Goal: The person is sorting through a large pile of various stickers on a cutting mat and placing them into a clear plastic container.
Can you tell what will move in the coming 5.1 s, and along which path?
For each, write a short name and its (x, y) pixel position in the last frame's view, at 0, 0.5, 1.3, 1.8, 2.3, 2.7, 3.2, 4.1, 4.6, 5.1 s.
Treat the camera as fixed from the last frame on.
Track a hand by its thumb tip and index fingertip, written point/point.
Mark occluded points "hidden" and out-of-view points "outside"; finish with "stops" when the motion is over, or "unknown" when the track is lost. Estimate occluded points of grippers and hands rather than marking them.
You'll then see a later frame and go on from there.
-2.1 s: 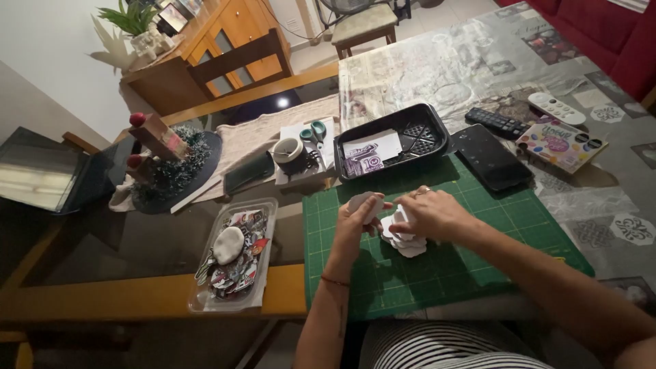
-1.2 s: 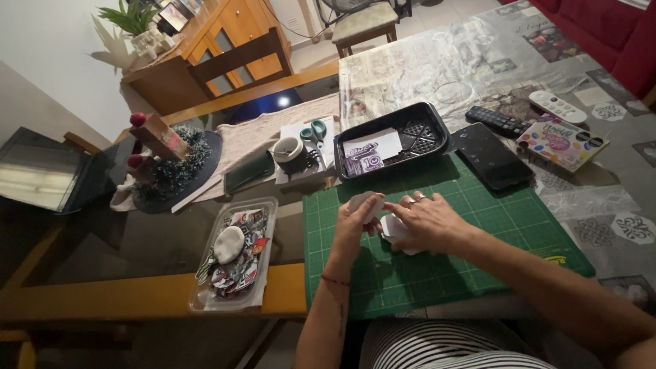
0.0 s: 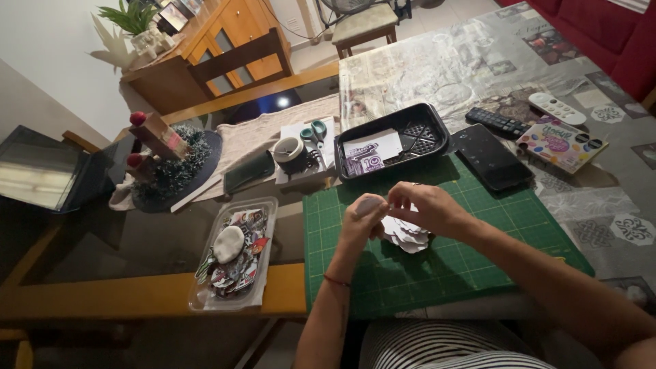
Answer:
left hand: (389, 203)/(387, 204) (386, 204)/(395, 214) (361, 197)/(372, 186) (381, 201)/(381, 195) (385, 211)/(386, 205) (357, 190)/(374, 195) (374, 199)/(382, 194) (383, 203)/(392, 206) (367, 198)/(373, 198) (390, 211)/(390, 207)
right hand: (388, 216)/(391, 203) (388, 213)/(396, 200) (406, 213)/(405, 207) (410, 218)/(408, 205) (390, 206)/(395, 197) (409, 190)/(403, 191) (402, 196)/(401, 189) (395, 198)/(396, 197) (405, 200)/(413, 203) (397, 194)/(400, 194)

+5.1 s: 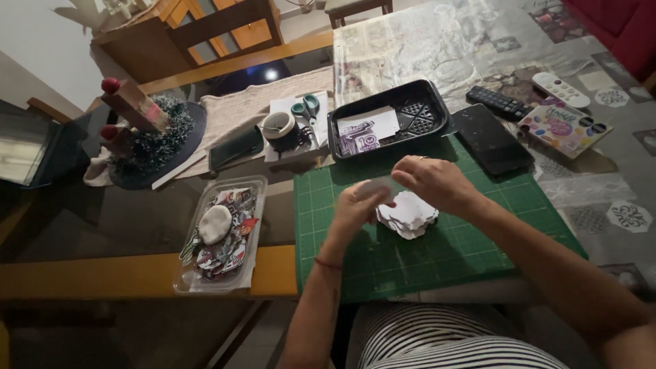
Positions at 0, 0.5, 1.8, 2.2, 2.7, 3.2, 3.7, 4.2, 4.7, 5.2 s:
small stack of round white stickers: (373, 191) (376, 190) (366, 191) (366, 192) (370, 192) (354, 190) (369, 195) (370, 191) (353, 189) (358, 190)
left hand: (387, 193)/(386, 188) (392, 194)/(390, 194) (378, 189)/(385, 188) (376, 190)/(382, 188) (393, 189)/(389, 198) (354, 185)/(368, 172) (387, 195)/(388, 194) (386, 194)/(386, 192) (356, 180)/(367, 172) (362, 182)/(373, 172)
right hand: (394, 175)/(397, 175) (390, 184)/(387, 176) (399, 201)/(402, 198) (400, 201)/(401, 201) (384, 197)/(389, 185) (399, 207)/(398, 199) (386, 190)/(390, 181) (389, 191)/(392, 182) (394, 202)/(398, 201) (468, 147)/(503, 119)

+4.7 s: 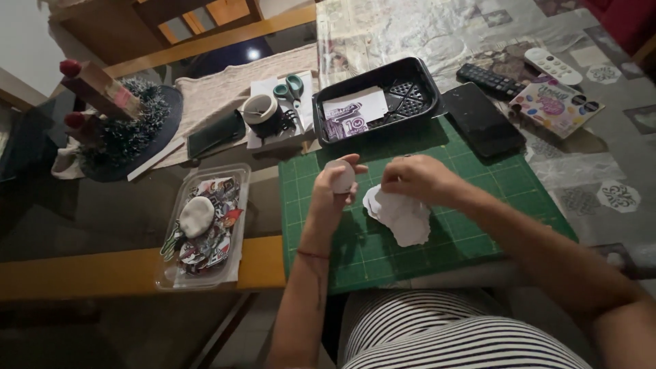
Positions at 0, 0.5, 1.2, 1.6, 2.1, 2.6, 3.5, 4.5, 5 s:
small stack of round white stickers: (341, 176) (346, 177) (349, 177) (356, 180) (363, 179) (348, 175) (365, 181) (364, 174) (365, 174)
left hand: (343, 167)/(355, 158) (350, 168)/(361, 158) (355, 170)/(361, 159) (367, 173)/(371, 173) (369, 172)/(376, 177) (348, 163)/(362, 162) (384, 181)/(386, 180) (370, 175)/(375, 171) (370, 174)/(375, 169)
right hand: (383, 189)/(388, 187) (459, 128)/(494, 98) (456, 123)/(492, 81) (371, 188)/(372, 147) (380, 174)/(385, 168) (388, 185)/(389, 174) (382, 174)/(385, 169) (502, 98)/(500, 62) (516, 100)/(507, 66)

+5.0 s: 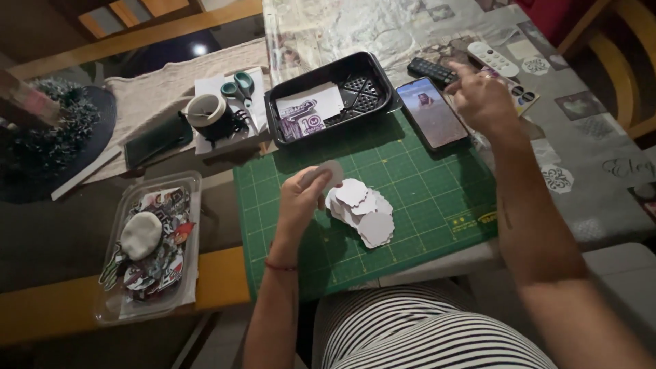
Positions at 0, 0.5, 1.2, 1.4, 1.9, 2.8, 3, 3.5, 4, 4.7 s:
right hand: (461, 94)/(451, 61) (439, 104)/(423, 90) (462, 117)/(447, 101) (448, 111)/(440, 91) (344, 180)/(347, 171) (453, 121)/(463, 111) (458, 133)/(465, 121) (450, 141)/(458, 129) (448, 122)/(457, 111) (458, 134)/(463, 116)

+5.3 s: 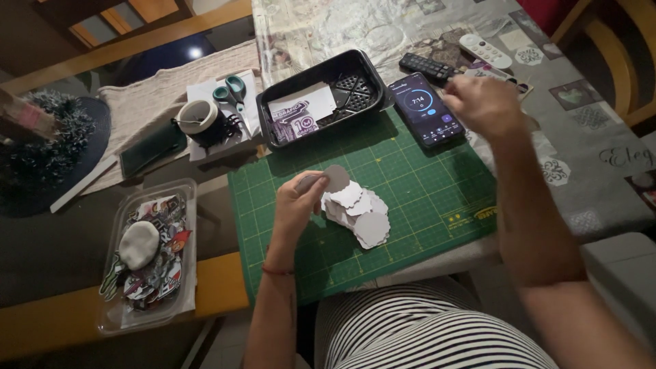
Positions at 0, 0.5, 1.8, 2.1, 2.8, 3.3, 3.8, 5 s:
small stack of round white stickers: (318, 181) (317, 181) (307, 187) (307, 191) (305, 182) (309, 178) (305, 184) (314, 188)
left hand: (328, 180)/(331, 178) (327, 179)/(330, 175) (317, 177)/(323, 180) (326, 187)/(329, 194) (307, 173)/(320, 170) (315, 177)/(322, 177) (304, 172)/(317, 171) (317, 174)/(334, 177)
right hand: (439, 103)/(447, 98) (334, 173)/(337, 169) (323, 272)/(300, 225) (313, 219)/(296, 171) (344, 152)/(334, 142) (336, 168)/(336, 164) (341, 152)/(338, 149) (337, 160)/(334, 156)

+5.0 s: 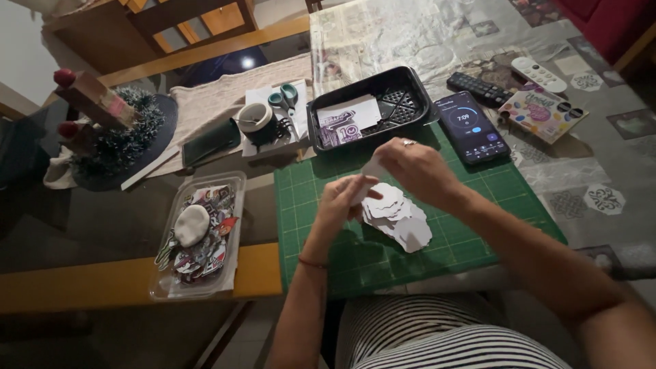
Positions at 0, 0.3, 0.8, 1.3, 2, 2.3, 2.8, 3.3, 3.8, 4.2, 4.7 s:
small stack of round white stickers: (356, 189) (340, 184) (352, 191) (357, 187) (344, 183) (342, 184) (348, 185) (352, 186) (356, 188) (346, 185) (349, 184)
left hand: (360, 176)/(376, 181) (344, 174)/(355, 163) (366, 191)/(375, 184) (369, 182)/(374, 193) (345, 172)/(355, 162) (345, 176)/(356, 162) (351, 176)/(361, 165) (363, 179)/(370, 178) (369, 190)/(375, 195) (345, 174)/(359, 170) (352, 173)/(363, 168)
right hand: (380, 164)/(378, 161) (380, 187)/(377, 179) (366, 205)/(355, 166) (373, 182)/(369, 170) (383, 194)/(385, 176) (389, 195)/(403, 185) (391, 197)/(389, 193) (370, 191)/(366, 169) (369, 190)/(368, 179) (384, 160)/(383, 157) (374, 186)/(376, 171)

